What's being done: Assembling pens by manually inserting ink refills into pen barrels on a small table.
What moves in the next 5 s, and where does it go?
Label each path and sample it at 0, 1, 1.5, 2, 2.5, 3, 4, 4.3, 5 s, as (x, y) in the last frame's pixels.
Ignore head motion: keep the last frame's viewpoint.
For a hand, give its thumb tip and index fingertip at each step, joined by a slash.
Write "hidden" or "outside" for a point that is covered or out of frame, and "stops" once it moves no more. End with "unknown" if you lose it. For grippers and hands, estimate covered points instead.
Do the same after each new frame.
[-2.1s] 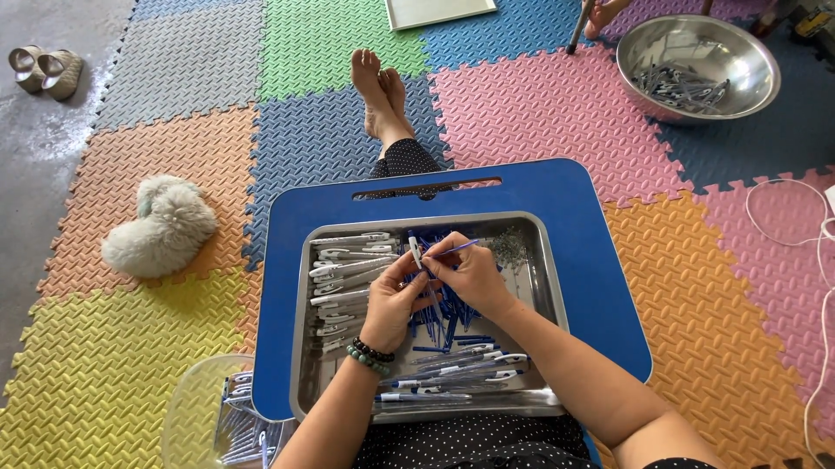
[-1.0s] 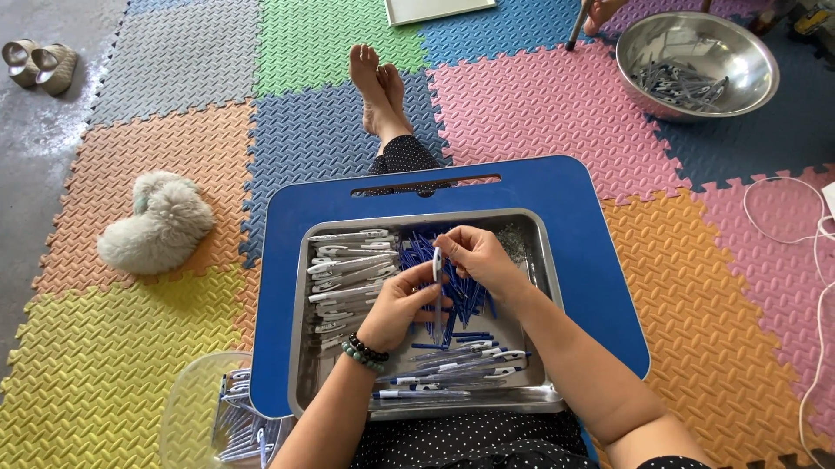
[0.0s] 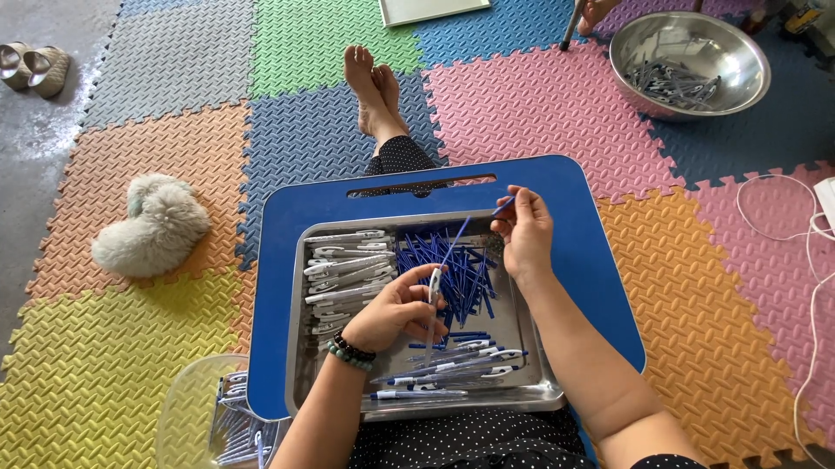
clear pen with white clip: (432, 302) (406, 284) (364, 239) (361, 244) (361, 244) (361, 244) (361, 244) hidden hidden
clear pen with white clip: hidden hidden hidden hidden hidden (496, 342) (420, 269) stops
thin blue refill rod: (504, 206) (433, 245) (495, 214) (474, 218) (450, 222) (468, 225) (471, 230) (463, 243) (460, 254)
left hand: (431, 310)/(439, 264) (407, 265)/(418, 268) (351, 241)/(344, 236) (463, 330)/(452, 331) (460, 375)/(468, 367) (469, 355)/(468, 355) (421, 271)/(415, 248) (421, 275)/(418, 250) (425, 277)/(419, 252)
right hand: (528, 189)/(513, 190) (433, 247)/(434, 261) (491, 214)/(497, 216) (473, 223)/(477, 220) (461, 235)/(463, 231) (464, 231)/(468, 230) (443, 247)/(444, 245) (431, 260)/(435, 253) (425, 266)/(428, 261)

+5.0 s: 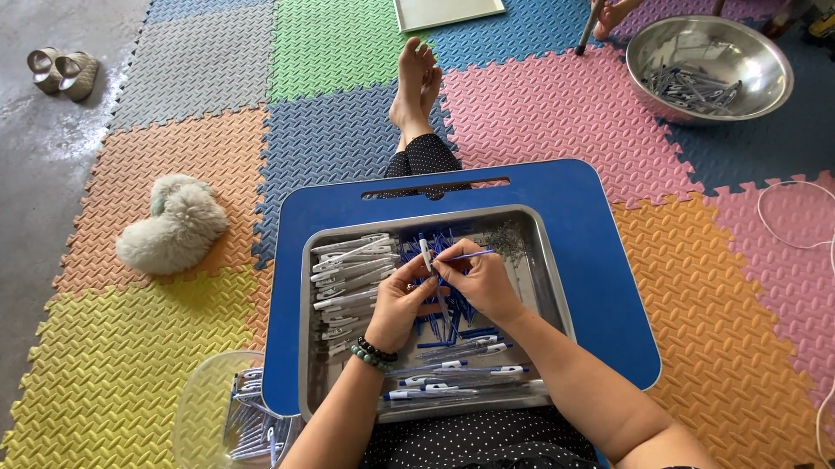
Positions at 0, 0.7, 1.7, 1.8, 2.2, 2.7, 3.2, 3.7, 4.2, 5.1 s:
clear pen with white clip: (432, 271) (424, 273) (440, 304) (437, 298) (427, 297) (412, 287) (412, 275) (406, 265) (398, 261) (397, 256)
thin blue refill rod: (467, 255) (471, 243) (488, 248) hidden hidden hidden hidden hidden (461, 241) hidden
left hand: (431, 278)/(426, 253) (425, 276)/(423, 253) (438, 314)/(446, 271) (436, 301)/(432, 252) (425, 277)/(432, 271) (412, 271)/(417, 275) (409, 263)/(422, 269) (426, 273)/(428, 263) (411, 266)/(415, 256) (415, 260)/(417, 258)
right hand: (432, 267)/(435, 262) (459, 253)/(455, 222) (499, 220)/(488, 229) (461, 246)/(457, 255) (451, 250)/(437, 266) (444, 254)/(434, 267) (442, 259)/(433, 269) (446, 256)/(434, 267) (449, 254)/(444, 256) (450, 247)/(428, 260)

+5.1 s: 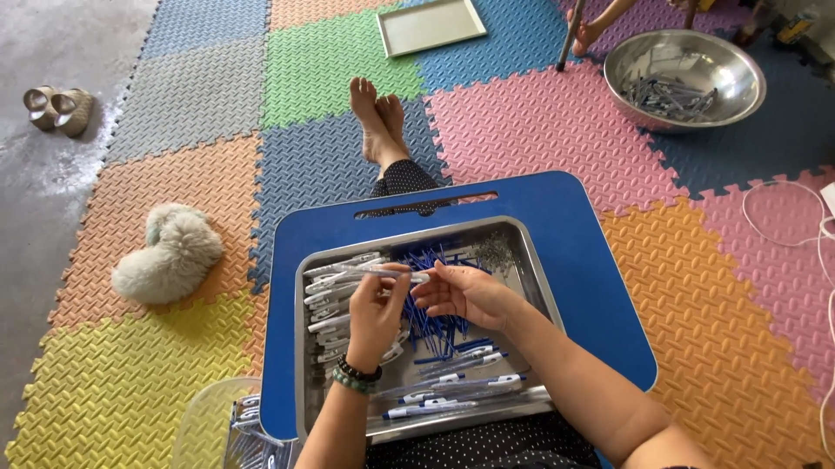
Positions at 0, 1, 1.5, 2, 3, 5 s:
thin blue refill rod: hidden hidden (446, 257) (442, 256) (438, 272) hidden
left hand: (405, 276)/(408, 274) (400, 275)/(404, 269) (394, 272)/(401, 268) (391, 270)/(396, 267) (397, 278)/(401, 272) (460, 354)/(465, 352)
right hand: (441, 262)/(420, 275) (439, 263)/(416, 273) (434, 271)/(428, 272) (463, 240)/(446, 241) (440, 266)/(421, 273) unknown

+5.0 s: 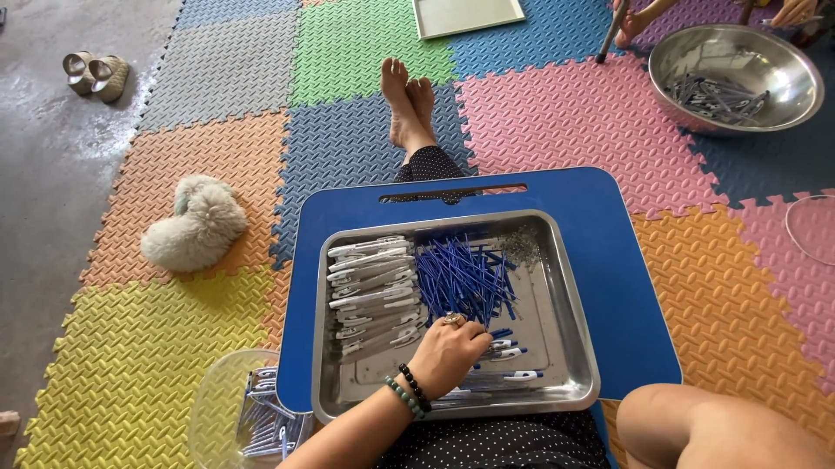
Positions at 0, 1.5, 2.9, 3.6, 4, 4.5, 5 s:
clear pen with white clip: hidden (495, 366) (435, 271) (431, 273) (446, 281) (458, 309) (449, 301)
thin blue refill rod: hidden (507, 220) (476, 266) (480, 270) (480, 258) (479, 243) hidden
left hand: (477, 341)/(482, 339) (485, 368)/(482, 362) (448, 281)/(430, 256) (442, 279)/(427, 257) (455, 295)/(445, 271) (465, 324)/(464, 295) (452, 304)/(443, 256)

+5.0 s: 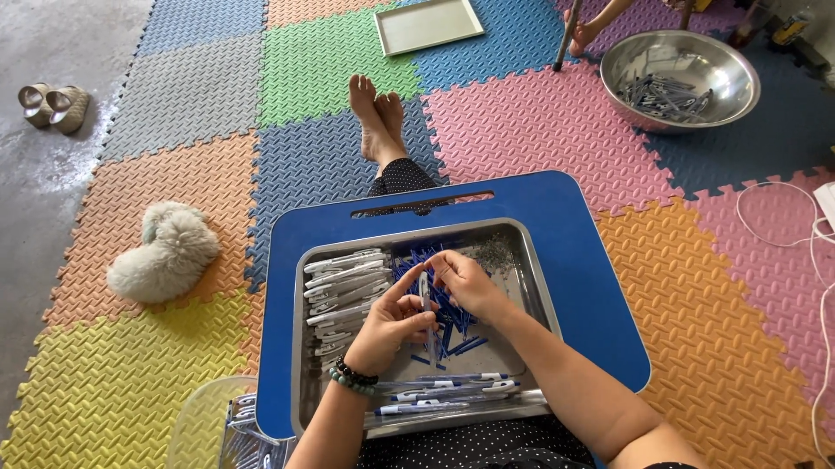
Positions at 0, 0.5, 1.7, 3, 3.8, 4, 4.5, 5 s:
clear pen with white clip: (428, 313) (410, 310) (362, 302) hidden hidden hidden hidden hidden
clear pen with white clip: hidden hidden hidden (456, 376) (425, 286) (410, 287) stops
thin blue refill rod: hidden hidden (459, 240) (514, 216) (435, 249) (453, 232) (451, 264) (445, 277)
left hand: (431, 315)/(420, 268) (407, 291)/(420, 294) (362, 280)/(377, 274) (434, 384)/(438, 375) (436, 308)/(437, 290) (422, 304)/(409, 265) (415, 295)/(408, 268) (419, 296)/(409, 270)
right hand: (433, 255)/(429, 270) (429, 267)/(421, 284) (465, 232)/(458, 234) (507, 219)/(504, 220) (438, 251)/(432, 262) (436, 249)/(434, 247) (419, 280)/(424, 272) (415, 286)/(419, 280)

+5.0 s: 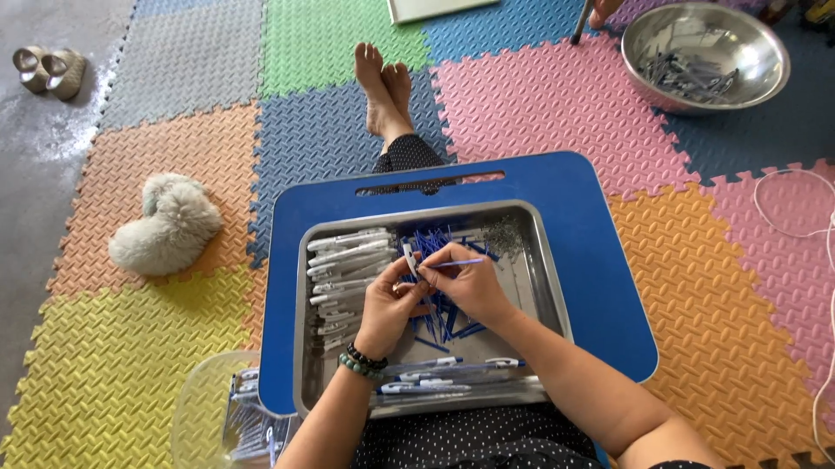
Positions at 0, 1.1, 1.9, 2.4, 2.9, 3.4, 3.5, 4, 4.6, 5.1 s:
thin blue refill rod: (453, 263) (442, 243) (455, 273) (447, 299) (441, 245) (460, 266) (460, 266) (454, 277) (447, 292) (458, 281)
left hand: (425, 282)/(415, 255) (410, 278)/(397, 248) (422, 281)/(405, 250) stops
right hand: (421, 272)/(426, 265) (439, 275)/(436, 249) (418, 274)/(426, 272) (420, 279)/(421, 280) (436, 280)/(436, 246) (421, 275)/(432, 271) (421, 276)/(431, 272) (416, 276)/(425, 276) stops

